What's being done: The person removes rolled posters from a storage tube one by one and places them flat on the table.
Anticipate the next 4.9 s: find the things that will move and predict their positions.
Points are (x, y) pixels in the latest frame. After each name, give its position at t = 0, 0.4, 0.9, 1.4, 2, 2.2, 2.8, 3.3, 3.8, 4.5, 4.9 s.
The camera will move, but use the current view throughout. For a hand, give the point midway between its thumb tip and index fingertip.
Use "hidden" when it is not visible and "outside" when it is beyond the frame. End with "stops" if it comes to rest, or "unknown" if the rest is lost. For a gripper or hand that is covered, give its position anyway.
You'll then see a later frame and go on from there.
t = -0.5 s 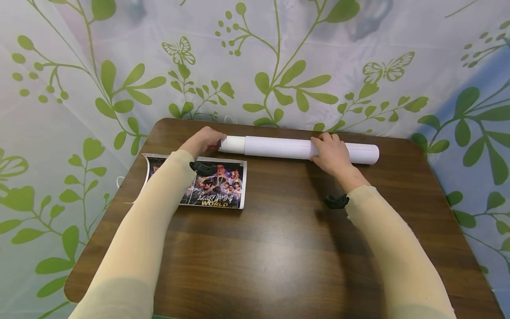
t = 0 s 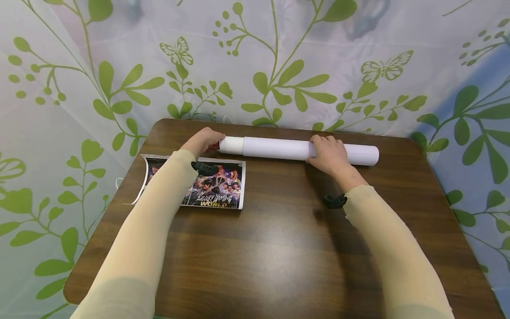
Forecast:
purple team photo poster with white back: (222, 144) (221, 144) (217, 144) (210, 142) (202, 142) (200, 142) stops
left hand: (226, 139) (226, 139) (216, 139) (201, 137) (183, 138) (178, 138) (168, 138) (177, 133) stops

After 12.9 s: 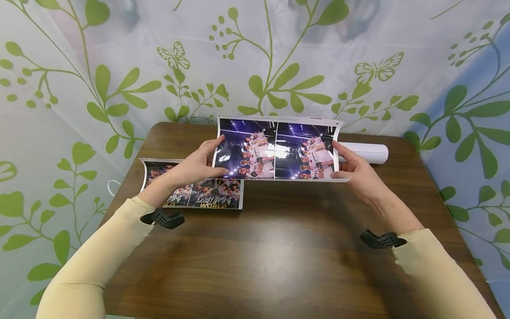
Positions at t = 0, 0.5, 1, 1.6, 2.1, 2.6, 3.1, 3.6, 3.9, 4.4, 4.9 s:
purple team photo poster with white back: (277, 149) (276, 161) (281, 161) (281, 178) (279, 182) (286, 172) (283, 162) (284, 164) (284, 168) (282, 178) (283, 196)
left hand: (229, 152) (230, 159) (233, 156) (242, 163) (247, 161) (247, 144) (250, 142) (250, 156) (248, 158) (247, 166) (254, 186)
right hand: (335, 157) (331, 164) (332, 163) (320, 164) (315, 166) (318, 161) (318, 158) (321, 161) (322, 164) (321, 175) (320, 191)

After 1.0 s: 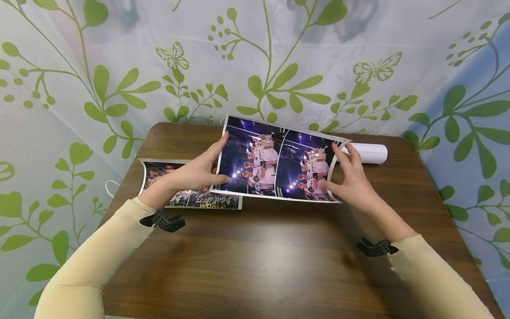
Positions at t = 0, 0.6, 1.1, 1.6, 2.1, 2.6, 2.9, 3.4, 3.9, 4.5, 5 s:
purple team photo poster with white back: (280, 161) (280, 178) (278, 182) (285, 171) (282, 161) (283, 164) (283, 168) (281, 178) (282, 196) (289, 207) (287, 208)
left hand: (232, 156) (241, 163) (246, 161) (246, 144) (249, 142) (249, 156) (247, 158) (246, 166) (253, 186) (265, 204) (274, 237)
right hand: (332, 163) (319, 164) (314, 166) (317, 160) (317, 158) (320, 161) (321, 164) (320, 175) (320, 191) (320, 201) (317, 202)

